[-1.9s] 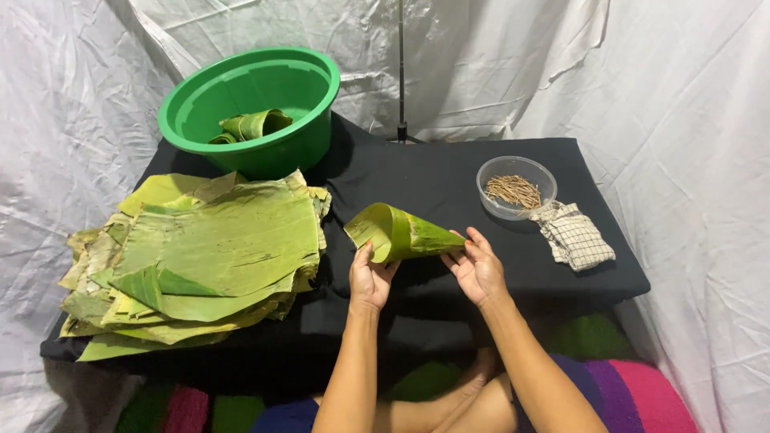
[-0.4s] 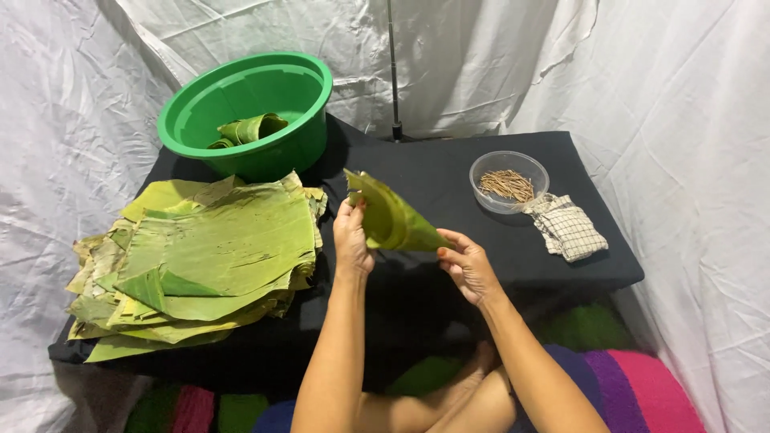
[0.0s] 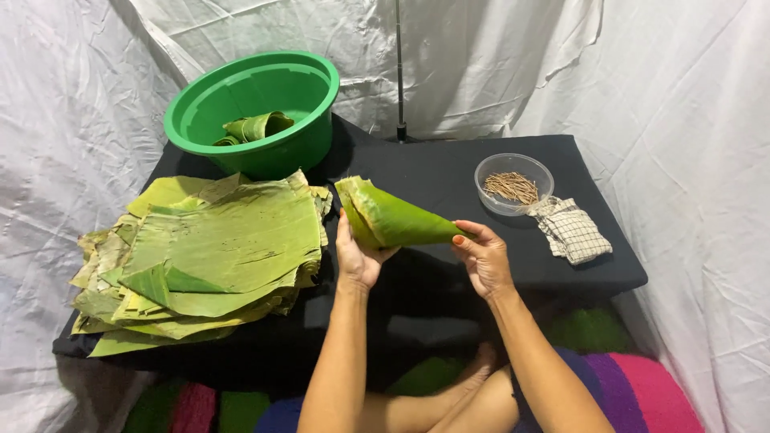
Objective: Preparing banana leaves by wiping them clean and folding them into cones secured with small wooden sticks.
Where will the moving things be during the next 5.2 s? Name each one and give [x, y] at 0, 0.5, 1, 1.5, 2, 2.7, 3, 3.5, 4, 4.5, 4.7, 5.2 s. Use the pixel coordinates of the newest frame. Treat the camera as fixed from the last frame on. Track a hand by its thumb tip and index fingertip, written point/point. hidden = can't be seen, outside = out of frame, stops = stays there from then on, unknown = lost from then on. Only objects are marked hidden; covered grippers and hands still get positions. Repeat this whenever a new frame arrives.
rolled banana leaf cone: [392, 218] [393, 227] [402, 217] [376, 198] [378, 190] [422, 194] [390, 176] [328, 111] [317, 89] [303, 84] [301, 94] [301, 99]
left hand: [340, 204]/[366, 203] [336, 219]/[354, 190] [339, 229]/[365, 190] [381, 219]/[370, 192] [410, 233]/[387, 199] [363, 229]/[361, 209] [313, 179]/[307, 173] [245, 117]/[226, 121] [244, 147]/[191, 172] [254, 169]/[212, 182] [259, 172]/[214, 182] [262, 172]/[217, 180]
right hand: [454, 236]/[459, 220] [433, 264]/[437, 226] [429, 224]/[432, 215] [397, 261]/[400, 250] [398, 262]/[404, 221] [449, 197]/[448, 188] [417, 179]/[419, 163] [353, 123]/[353, 109] [340, 107]/[345, 89] [326, 92]/[320, 68] [325, 99]/[315, 78] [315, 123]/[325, 105]

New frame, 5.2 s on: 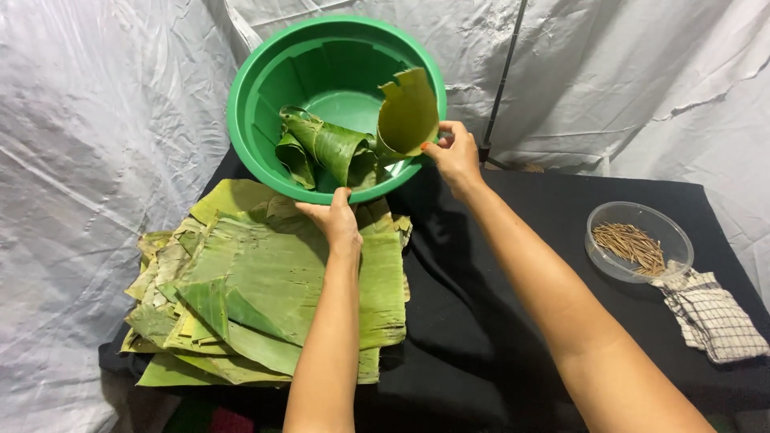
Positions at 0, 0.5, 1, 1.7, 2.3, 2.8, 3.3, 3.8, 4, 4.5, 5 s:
rolled banana leaf cone: [407, 117] [349, 121] stops
green plastic basin: [336, 111] [337, 118] [338, 125] [355, 140] stops
banana leaf piece with dark slits: [292, 269] [292, 269] [292, 269] [292, 269] [312, 282] [314, 273] [314, 282] [326, 284] [326, 288] [405, 288] [562, 297]
left hand: [347, 192]/[295, 192] [341, 175]/[290, 184] [338, 167]/[297, 182] [274, 244]/[268, 231] [267, 303]/[265, 293] [281, 301]/[241, 287] [269, 317]/[233, 295] [259, 302]/[253, 313] [266, 324]/[255, 303] [344, 332]/[325, 294] [484, 334]/[475, 294]
right hand: [421, 148]/[434, 128] [413, 172]/[421, 140] [392, 180]/[400, 150] [361, 247]/[361, 213] [367, 282]/[354, 253] [377, 290]/[387, 245] [400, 280]/[412, 244] [401, 283]/[414, 261] [400, 294]/[421, 268] [482, 271]/[487, 263] [630, 293]/[637, 286]

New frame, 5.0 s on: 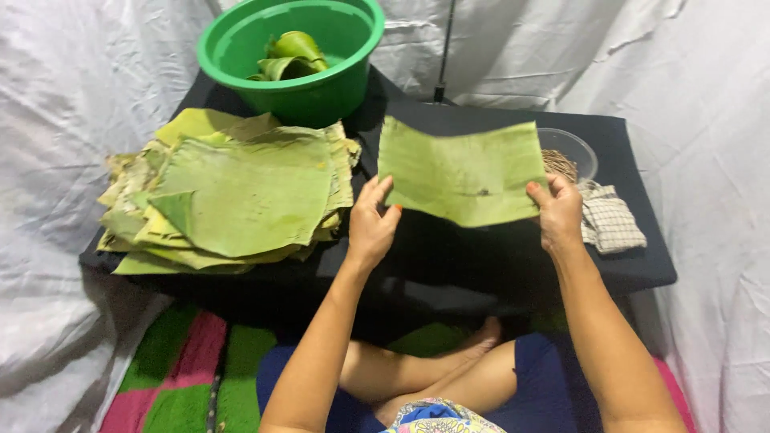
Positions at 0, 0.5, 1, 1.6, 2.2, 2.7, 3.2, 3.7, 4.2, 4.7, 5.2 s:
banana leaf piece with dark slits: [461, 172] [485, 207] [487, 205] [491, 203] [478, 201] [474, 205] [479, 204] [502, 176] [505, 200] [484, 198] [482, 198]
white checkered cloth: [611, 219] [611, 219] [611, 219] [479, 190] [505, 172] [514, 174] [518, 204] [569, 210] [588, 205] [430, 199] [450, 198]
clear plastic tub of sticks: [563, 160] [559, 158] [582, 148] stops
left hand: [400, 210]/[393, 177] [410, 234]/[406, 219] [410, 215]/[412, 201] [422, 225]/[418, 204] [412, 222]/[414, 202] [412, 223]/[412, 206] [412, 221]/[410, 199] [448, 139]/[447, 140] [423, 231]/[436, 231] [438, 238]/[437, 228] [438, 237]/[436, 226]
right hand: [531, 181]/[538, 176] [567, 191]/[565, 186] [584, 182]/[587, 173] [486, 199]/[485, 178] [503, 201]/[496, 183] [518, 193]/[506, 183] [525, 228]/[514, 211] [564, 229]/[563, 206] [580, 217]/[588, 194] [442, 220]/[424, 207] [466, 220]/[445, 213]

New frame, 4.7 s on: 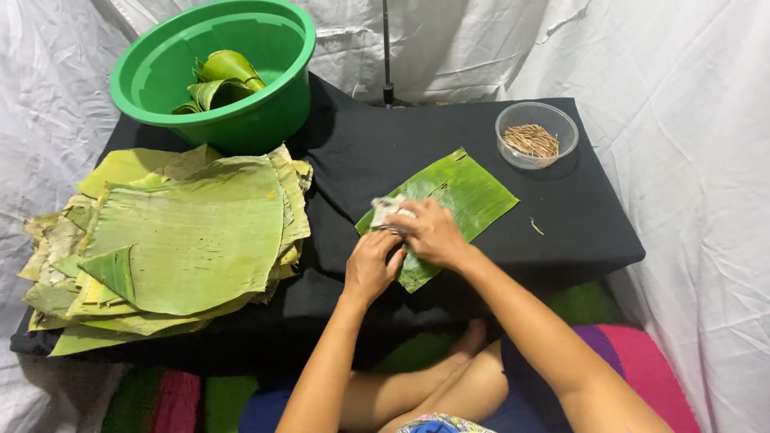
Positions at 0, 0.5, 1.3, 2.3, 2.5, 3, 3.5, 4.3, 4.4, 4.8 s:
banana leaf piece with dark slits: [443, 213] [440, 212] [443, 219] [449, 197] [440, 192] [438, 216] [446, 210] [449, 205] [451, 204] [443, 220]
white checkered cloth: [390, 214] [411, 210] [424, 201] [574, 200] stops
left hand: [405, 252]/[403, 242] [405, 251]/[402, 239] [408, 255]/[405, 242] [387, 205]/[410, 191] [363, 189]/[369, 180] [390, 209]/[383, 189] [427, 191]/[426, 187] [411, 192]/[422, 178] [406, 198]/[414, 194] [392, 207]/[387, 187]
right hand: [407, 232]/[387, 221] [432, 228]/[410, 223] [441, 219]/[423, 211] [507, 215]/[500, 193] [521, 163]/[528, 154] [474, 201]/[475, 174] [452, 231]/[453, 202] [502, 176]/[497, 169] [499, 174]/[497, 164] [465, 220]/[464, 221]

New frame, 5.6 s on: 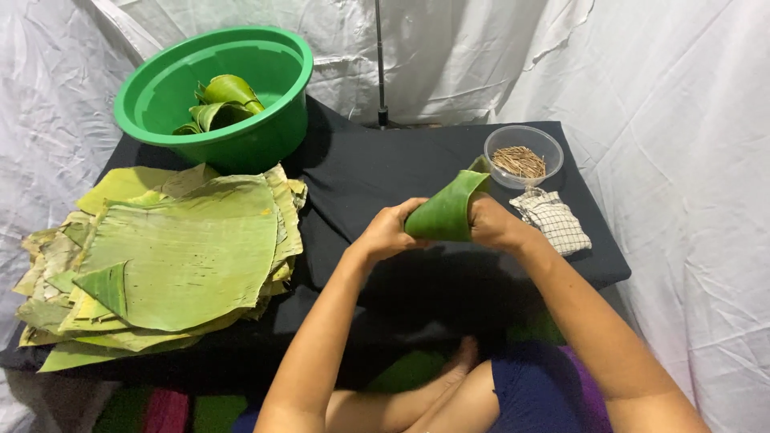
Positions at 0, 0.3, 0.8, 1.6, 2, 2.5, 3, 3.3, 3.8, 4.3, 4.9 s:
banana leaf piece with dark slits: [448, 208] [436, 185] [449, 204] [437, 181] [427, 195] [433, 182] [449, 159] stops
small wooden stick: hidden hidden hidden hidden hidden hidden hidden hidden hidden [512, 155] [479, 162]
left hand: [429, 248]/[432, 204] [437, 246]/[429, 215] [456, 253]/[443, 231] [434, 207]/[412, 163] [445, 223]/[436, 204] [454, 200]/[445, 185] [464, 168]/[451, 161] [468, 163]/[455, 157] [466, 165]/[452, 157] [461, 165]/[448, 159] [462, 167]/[447, 163]
right hand: [455, 213]/[447, 214] [470, 176]/[469, 159] [462, 194]/[459, 179] [451, 200]/[443, 189] [435, 240]/[438, 203] [464, 218]/[462, 196] [501, 164]/[501, 150] [500, 160]/[498, 145] [514, 163]/[511, 160] [518, 156]/[518, 159] [483, 161]/[483, 158]

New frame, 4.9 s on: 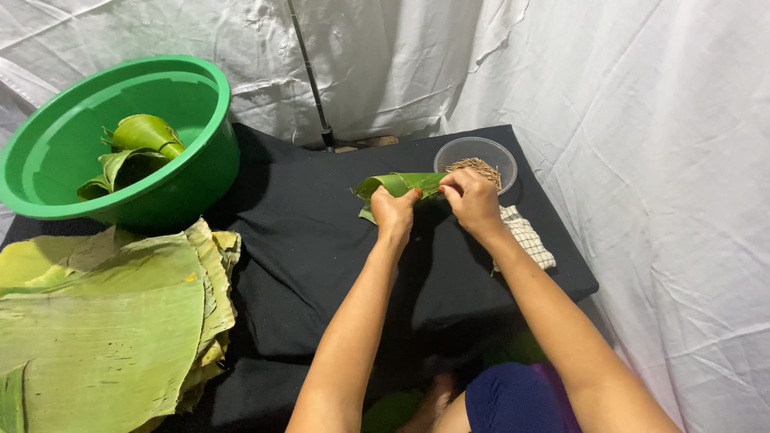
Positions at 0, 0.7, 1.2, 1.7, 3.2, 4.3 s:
banana leaf piece with dark slits: [402, 189] [406, 194] [405, 195] [397, 218] [213, 268] [137, 174]
left hand: [420, 194]/[404, 190] [418, 195]/[407, 192] [420, 200]/[407, 195] [415, 219]/[408, 214] [167, 279]/[171, 267] [110, 205]/[54, 199]
right hand: [441, 189]/[440, 185] [438, 203]/[435, 196] [427, 200]/[432, 191] [436, 249]/[425, 219] [287, 285]/[278, 260] [224, 148]/[245, 119]

